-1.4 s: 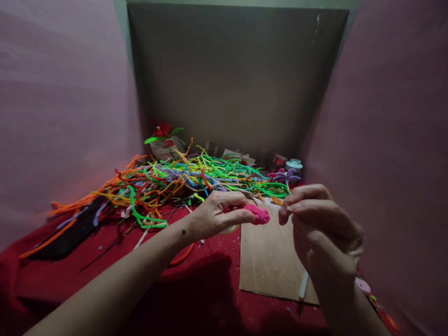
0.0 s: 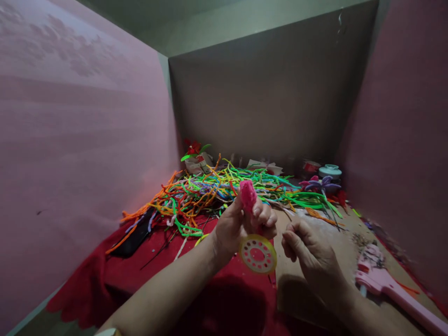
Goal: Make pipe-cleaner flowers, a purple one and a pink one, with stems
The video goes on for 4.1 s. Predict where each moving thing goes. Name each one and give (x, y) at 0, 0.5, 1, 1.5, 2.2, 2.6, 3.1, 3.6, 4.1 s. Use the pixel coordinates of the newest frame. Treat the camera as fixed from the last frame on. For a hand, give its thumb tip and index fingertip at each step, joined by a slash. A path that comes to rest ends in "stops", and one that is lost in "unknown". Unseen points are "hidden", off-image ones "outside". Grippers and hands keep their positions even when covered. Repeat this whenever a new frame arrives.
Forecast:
pink pipe-cleaner flower: (248, 197) (254, 192) (267, 194) (295, 188) (291, 189) (286, 193) (282, 194) (299, 228) hidden
yellow tape roll: (258, 254) (257, 245) (284, 247) (305, 242) (302, 243) (290, 250) (262, 232) (298, 260) (296, 258)
left hand: (244, 186)/(254, 218) (246, 188)/(262, 208) (259, 197)/(277, 208) (269, 204)/(262, 214) (273, 209)/(275, 206) (290, 224)/(293, 232) (279, 218)/(273, 226) (293, 241)/(280, 249) (298, 231)/(298, 230)
right hand: (284, 230)/(286, 246) (274, 240)/(264, 238) (285, 223)/(273, 238) (299, 212)/(280, 227) (298, 212)/(277, 229) (288, 219)/(275, 241) (308, 214)/(306, 221) (323, 219)/(322, 228) (302, 226)/(302, 231)

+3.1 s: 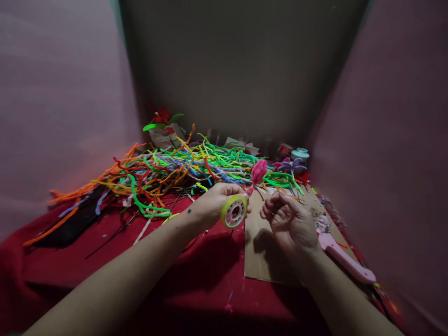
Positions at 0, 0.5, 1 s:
pink pipe-cleaner flower: (258, 173) (269, 205) hidden
yellow tape roll: (235, 211) (265, 234) (266, 234)
left hand: (253, 197)/(246, 205) (262, 217)/(250, 225) (270, 209)/(271, 208)
right hand: (281, 193)/(278, 199) (295, 197)/(292, 205) (275, 204)/(274, 208)

